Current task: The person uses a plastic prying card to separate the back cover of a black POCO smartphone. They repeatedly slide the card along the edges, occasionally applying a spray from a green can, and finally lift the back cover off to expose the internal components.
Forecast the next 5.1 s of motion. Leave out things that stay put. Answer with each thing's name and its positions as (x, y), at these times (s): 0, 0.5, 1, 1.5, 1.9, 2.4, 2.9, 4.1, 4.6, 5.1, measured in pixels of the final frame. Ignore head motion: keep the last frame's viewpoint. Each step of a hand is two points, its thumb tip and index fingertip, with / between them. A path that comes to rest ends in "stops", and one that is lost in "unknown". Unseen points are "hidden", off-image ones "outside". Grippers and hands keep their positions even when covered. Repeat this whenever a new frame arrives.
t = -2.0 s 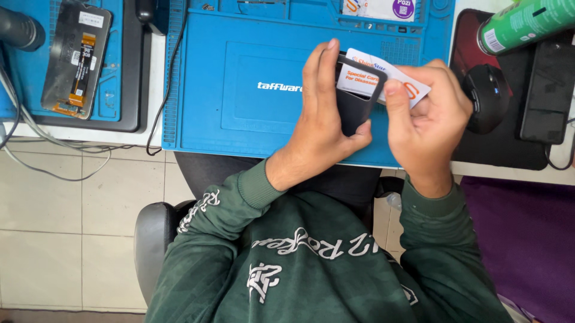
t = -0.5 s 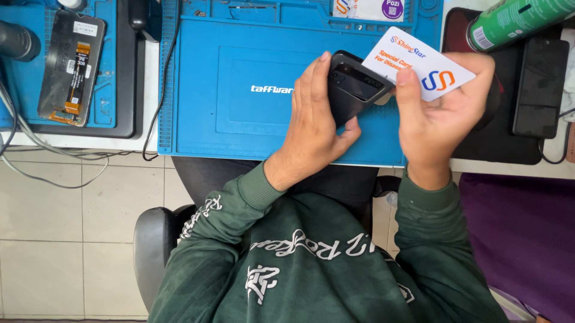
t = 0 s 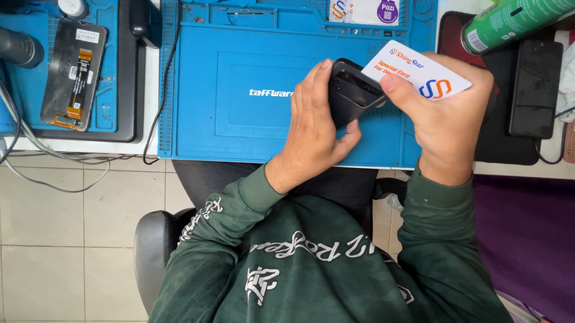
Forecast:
black POCO smartphone: (352, 93) (354, 94) (351, 89) (317, 79) (320, 81) (321, 82) (321, 82) (323, 96) (336, 98) (341, 99)
white plastic prying card: (416, 74) (422, 75) (412, 54) (366, 35) (370, 43) (371, 43) (371, 44) (373, 70) (402, 76) (405, 83)
left hand: (350, 120)/(323, 65) (356, 116)/(327, 64) (355, 108)/(324, 51) (328, 108)/(294, 36) (328, 112)/(299, 38) (327, 112)/(300, 38) (327, 113)/(301, 38) (333, 115)/(300, 44) (350, 114)/(322, 51) (352, 116)/(323, 61)
right hand: (389, 81)/(404, 67) (391, 79)/(407, 70) (380, 60)/(396, 49) (481, 87)/(485, 69) (464, 106)/(485, 84) (466, 104)/(481, 83) (464, 108)/(479, 89) (465, 107)/(487, 84) (389, 95)/(401, 65) (377, 81)/(385, 80)

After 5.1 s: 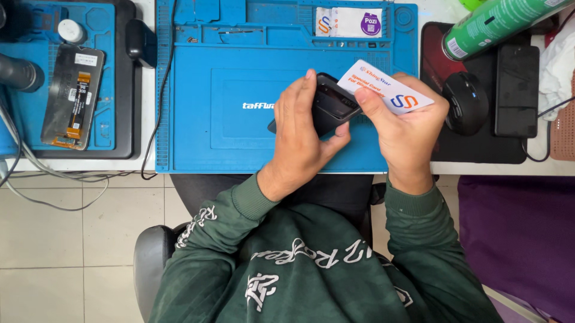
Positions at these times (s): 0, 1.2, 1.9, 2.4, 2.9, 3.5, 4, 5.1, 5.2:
black POCO smartphone: (329, 108) (334, 108) (334, 105) (330, 97) (309, 89) (312, 85) (309, 85) (309, 88) (309, 90)
white plastic prying card: (386, 90) (395, 92) (388, 86) (383, 67) (347, 50) (347, 41) (342, 39) (343, 41) (343, 44)
green spray can: (500, 23) (500, 23) (500, 23) (500, 23) (493, 20) (384, 138) (369, 142) (363, 137) (375, 131)
left hand: (341, 124)/(309, 73) (344, 126)/(313, 74) (345, 122)/(315, 71) (341, 115)/(308, 55) (326, 106)/(292, 36) (328, 103)/(300, 37) (326, 101)/(293, 39) (328, 105)/(294, 43) (325, 105)/(293, 44)
right hand: (361, 90)/(368, 88) (371, 92)/(383, 97) (365, 85)/(374, 87) (365, 85)/(382, 56) outside (363, 130)/(386, 55) (342, 124)/(359, 53) (343, 123)/(353, 54) (359, 124)/(373, 52)

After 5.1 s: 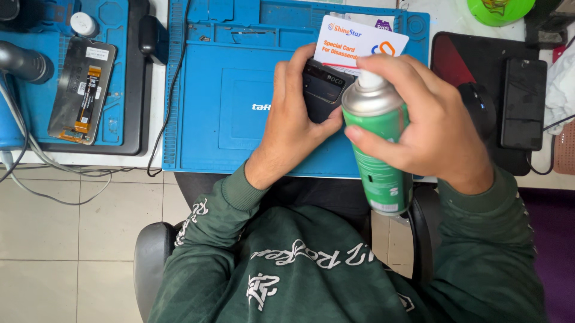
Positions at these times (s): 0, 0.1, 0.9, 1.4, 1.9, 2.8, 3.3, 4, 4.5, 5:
black POCO smartphone: (323, 92) (322, 93) (323, 100) (321, 103) (327, 108) (330, 103) (353, 112) (347, 134) stops
white plastic prying card: (360, 47) (360, 49) (358, 61) (359, 66) (365, 77) (370, 73) (410, 77) (438, 121) (429, 118) (422, 118)
green spray can: (380, 144) (393, 139) (457, 88) (489, 62) stops
left hand: (340, 109)/(311, 46) (336, 109)/(310, 46) (337, 115)/(315, 54) (336, 116)/(312, 56) (339, 119)/(318, 65) (346, 119)/(307, 61) (354, 132)/(349, 75) (334, 152)/(345, 112) (332, 156)/(347, 113) (329, 154)/(349, 113)
right hand: (358, 129)/(373, 60) (374, 130)/(394, 60) unknown

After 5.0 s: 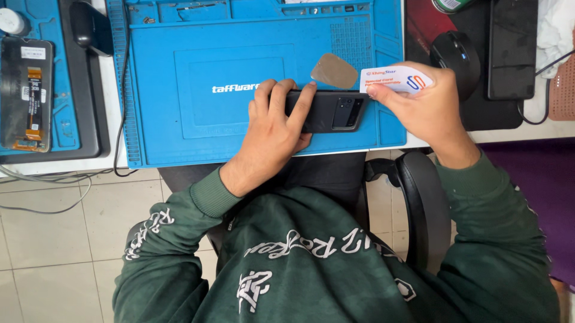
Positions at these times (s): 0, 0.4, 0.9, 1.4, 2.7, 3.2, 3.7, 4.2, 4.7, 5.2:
white plastic prying card: (396, 80) (394, 83) (390, 81) (383, 82) (371, 81) (368, 81) (363, 80) (361, 78) (357, 68) (357, 65)
right hand: (372, 91)/(376, 81) (369, 88)/(375, 78) (364, 88)/(369, 78) (359, 90)/(364, 78) (347, 88)/(351, 78) (343, 87)/(346, 77) (340, 86)/(342, 76) (337, 84)/(338, 75) (442, 55)/(468, 27) (447, 78)/(463, 55)

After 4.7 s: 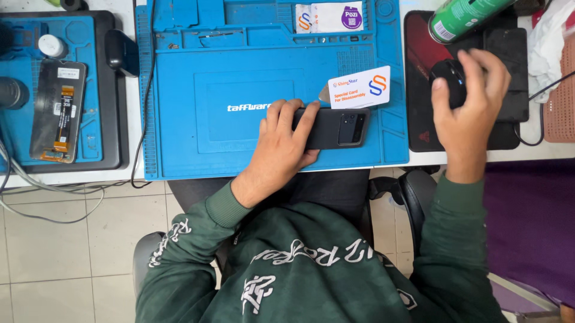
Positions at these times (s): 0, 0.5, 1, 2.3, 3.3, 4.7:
white plastic prying card: (359, 88) (359, 85) (357, 84) (366, 96) (365, 95) (372, 100)
black computer mouse: (449, 83) (456, 85) (451, 88) (446, 92) stops
left hand: (314, 153)/(317, 102) (314, 150)/(316, 101) (313, 150)/(314, 101) (312, 153)/(316, 112) stops
right hand: (437, 77)/(458, 53) (443, 98)/(457, 77) (437, 100)/(446, 79) (430, 102)/(446, 82) (430, 103)/(444, 84) (420, 117)/(464, 65)

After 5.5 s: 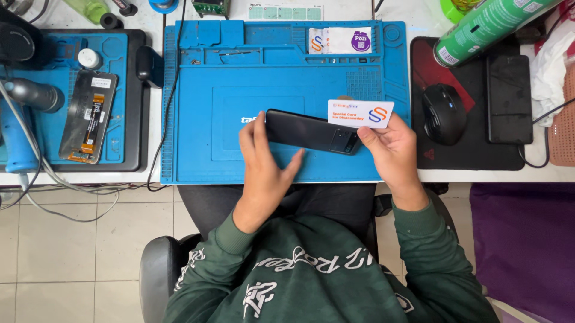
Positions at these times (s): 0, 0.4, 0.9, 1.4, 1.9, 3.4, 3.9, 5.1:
white plastic prying card: (359, 114) (357, 122) (360, 132) (359, 135) (357, 141) (360, 131) (358, 126) (357, 130)
black computer mouse: (443, 114) (443, 114) (444, 113) (453, 107) (453, 108) (437, 113) stops
left hand: (300, 151)/(259, 112) (288, 124)/(265, 120) (287, 125)/(271, 126) (286, 127)/(280, 131) (286, 127)/(280, 137) stops
right hand: (360, 129)/(361, 109) (358, 136)/(359, 117) (442, 122)/(458, 103) (437, 122)/(450, 100) (437, 121)/(450, 100) (424, 129)/(432, 109) (365, 149)/(379, 108) (351, 135)/(354, 128)

